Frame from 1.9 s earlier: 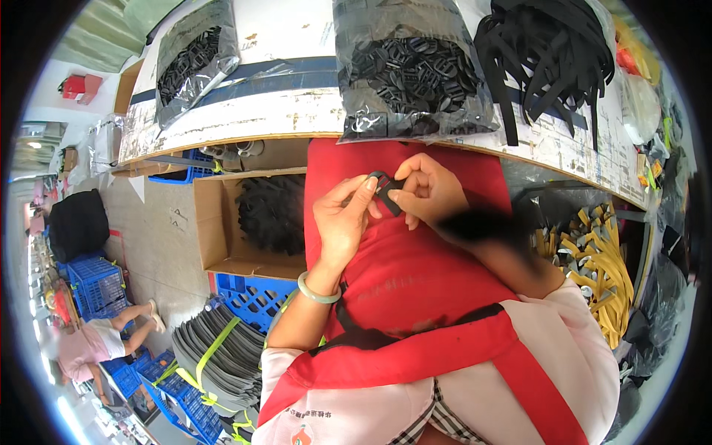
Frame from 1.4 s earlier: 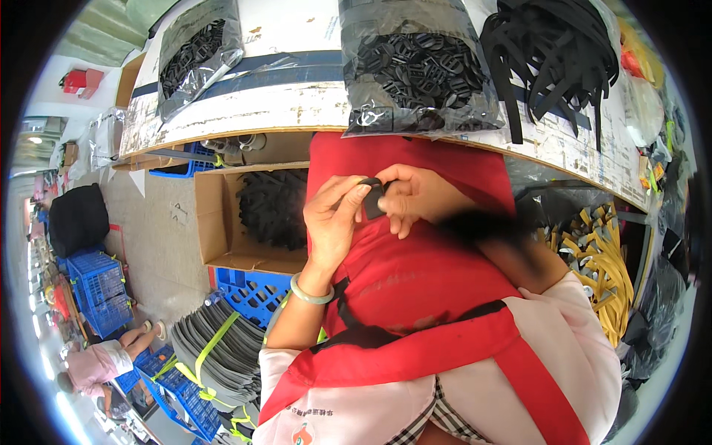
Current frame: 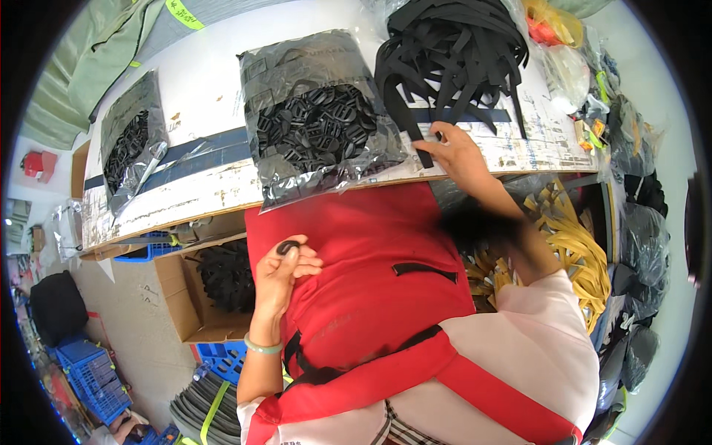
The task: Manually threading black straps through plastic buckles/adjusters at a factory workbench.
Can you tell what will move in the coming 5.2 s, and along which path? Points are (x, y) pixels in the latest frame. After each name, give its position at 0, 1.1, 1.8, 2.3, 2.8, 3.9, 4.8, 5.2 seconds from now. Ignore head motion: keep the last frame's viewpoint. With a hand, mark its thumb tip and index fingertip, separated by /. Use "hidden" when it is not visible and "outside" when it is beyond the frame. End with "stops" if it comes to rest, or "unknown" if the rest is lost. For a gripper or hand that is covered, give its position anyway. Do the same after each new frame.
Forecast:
black webbing strap: (398, 109) (362, 255) (354, 251) (345, 261) (341, 261) (305, 252) (170, 291) hidden
black plastic buckle: (288, 247) (310, 242) (313, 235) (309, 229) (309, 229) (300, 238) (188, 307) hidden
left hand: (296, 250)/(305, 237) (302, 247)/(312, 245) (313, 250)/(307, 245) (307, 244)/(302, 240) (299, 244)/(302, 239) (295, 249)/(293, 236) (188, 318)/(179, 306) (322, 153)/(302, 128)
right hand: (444, 154)/(428, 142) (333, 239)/(332, 240) (321, 224)/(329, 232) (314, 214)/(315, 221) (312, 222)/(307, 225) (308, 241)/(306, 227) (308, 241)/(311, 244) (325, 267)/(324, 265)

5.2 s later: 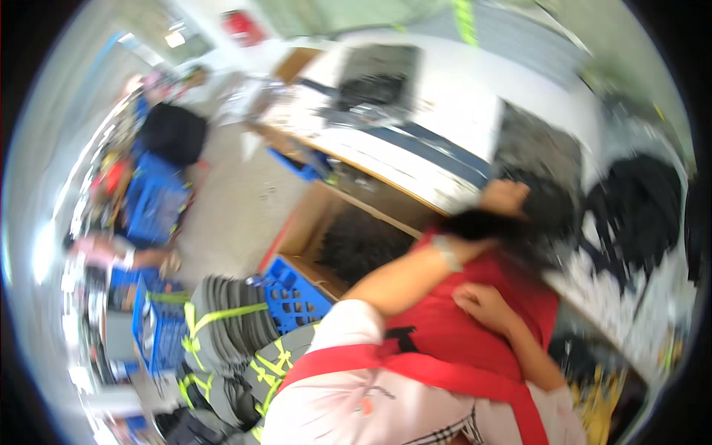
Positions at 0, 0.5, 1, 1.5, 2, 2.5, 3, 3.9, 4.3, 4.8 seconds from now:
handful of black plastic buckles: hidden hidden (530, 195) (506, 235) (474, 278) (465, 296) (467, 299) (474, 292) (474, 275) (474, 277)
black plastic buckle: hidden hidden hidden hidden (508, 273) (494, 286) (488, 289) (501, 274) (500, 269) (499, 267)
black webbing strap: hidden hidden hidden hidden hidden hidden (608, 252) (573, 266) (513, 305) (507, 306)
left hand: (524, 224)/(524, 196) (542, 199)/(540, 187) (540, 171)/(544, 184) (524, 235)/(526, 237) (493, 257)/(498, 267) (494, 276)/(492, 299) (485, 280)/(483, 292) (497, 275)/(499, 278) (492, 279)/(496, 273) (490, 280)/(494, 271)
right hand: (461, 300)/(459, 299) (464, 293)/(461, 291) (464, 294)/(461, 293) (528, 251)/(523, 256) (514, 275)/(513, 276) (505, 289)/(499, 286) (598, 279)/(596, 265) (562, 286)/(565, 276) (512, 274)/(504, 283) (512, 270)/(502, 276)

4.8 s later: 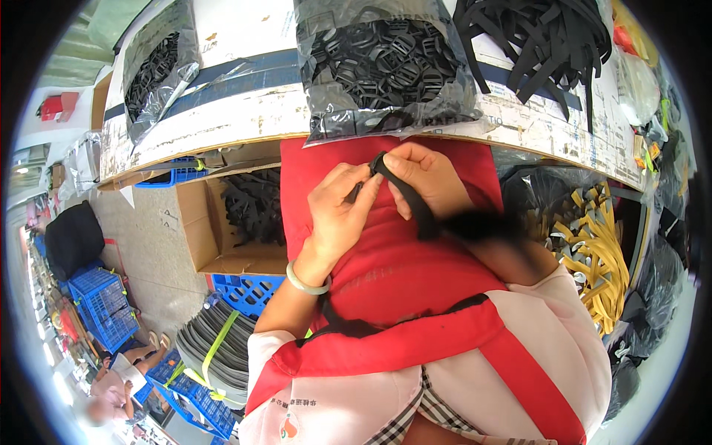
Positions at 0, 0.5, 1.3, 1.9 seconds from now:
handful of black plastic buckles: (354, 192) (349, 214) (332, 204) (227, 278)
black plastic buckle: (377, 164) (370, 174) (364, 175) hidden
black webbing strap: (416, 204) (382, 185) (371, 193) hidden
left hand: (377, 182)/(375, 170) (355, 171)/(366, 171) (358, 186)/(360, 174) (194, 254)/(205, 246)
right hand: (394, 159)/(387, 171) (383, 181)/(381, 176) (376, 169)/(378, 170) (336, 206)/(332, 205)

